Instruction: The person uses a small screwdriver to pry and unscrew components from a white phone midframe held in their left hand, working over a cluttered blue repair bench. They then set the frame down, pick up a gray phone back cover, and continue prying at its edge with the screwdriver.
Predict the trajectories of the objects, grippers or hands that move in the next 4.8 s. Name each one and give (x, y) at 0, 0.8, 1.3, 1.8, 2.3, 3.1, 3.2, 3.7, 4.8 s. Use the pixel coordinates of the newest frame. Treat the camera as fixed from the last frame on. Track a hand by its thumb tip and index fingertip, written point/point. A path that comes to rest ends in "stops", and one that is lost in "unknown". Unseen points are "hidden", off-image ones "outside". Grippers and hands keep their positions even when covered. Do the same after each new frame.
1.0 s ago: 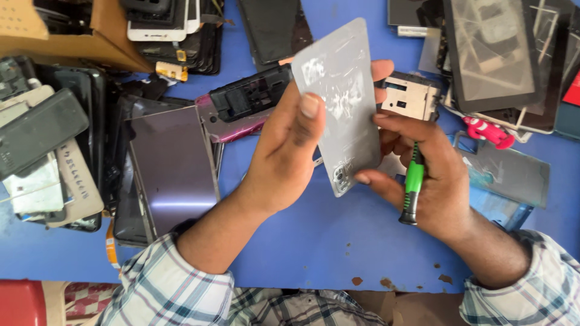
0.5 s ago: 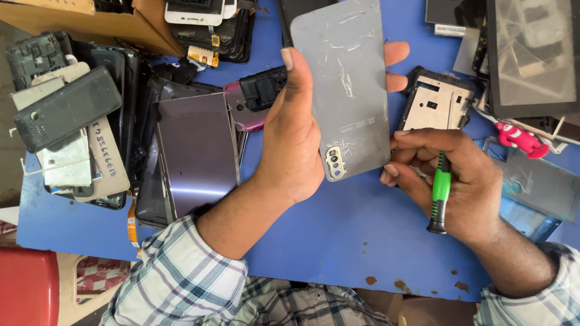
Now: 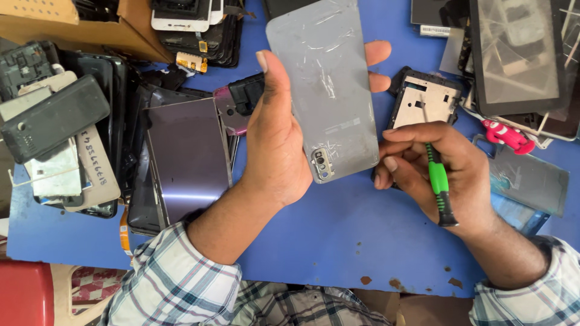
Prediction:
gray phone back cover: (329, 93) (328, 96) (328, 93) (334, 98) (349, 115) (353, 122) (351, 121) (334, 106) (350, 48)
green and black screwdriver: (436, 167) (431, 160) (436, 157) (432, 158) (420, 169) (425, 174) (425, 173) (422, 180) (427, 183)
left hand: (258, 59)/(345, 45) (260, 76)/(348, 57) (259, 72)/(347, 50) (266, 79)/(352, 56) (302, 108)/(376, 81) (317, 107)/(380, 71) (314, 100)/(379, 70) (308, 93)/(362, 69) (359, 102)/(381, 82)
right hand: (393, 163)/(393, 134) (385, 166)/(381, 137) (391, 161)/(385, 136) (387, 166)/(383, 139) (373, 185)/(384, 148) (381, 167)/(386, 158) (383, 166)/(383, 155) (383, 168)/(376, 153) (391, 159)/(412, 149)

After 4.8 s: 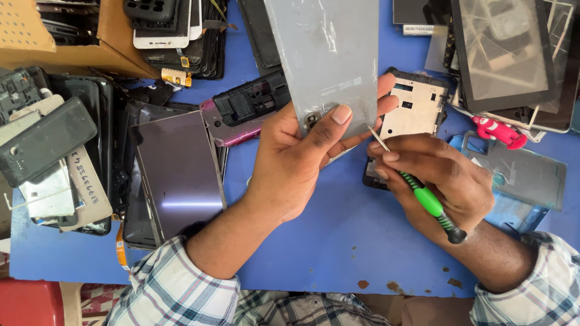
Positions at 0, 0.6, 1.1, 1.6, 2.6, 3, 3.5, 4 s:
gray phone back cover: (328, 56) (324, 52) (325, 59) (337, 66) (340, 64) stops
green and black screwdriver: (418, 187) (408, 191) (391, 192) (395, 196) (399, 190) (389, 196) (391, 193) (393, 193)
left hand: (340, 111)/(364, 88) (335, 114)/(369, 91) (276, 104)/(368, 79) (296, 129)/(371, 89) (308, 122)/(373, 91) (309, 121)/(377, 94) (309, 121)/(377, 93) (308, 124)/(375, 98)
right hand: (380, 163)/(400, 154) (384, 170)/(392, 155) (368, 174)/(362, 163) (372, 172)/(368, 166) (374, 170)/(367, 162) (371, 173)/(365, 165) (369, 178)/(363, 163) (371, 176)/(364, 160)

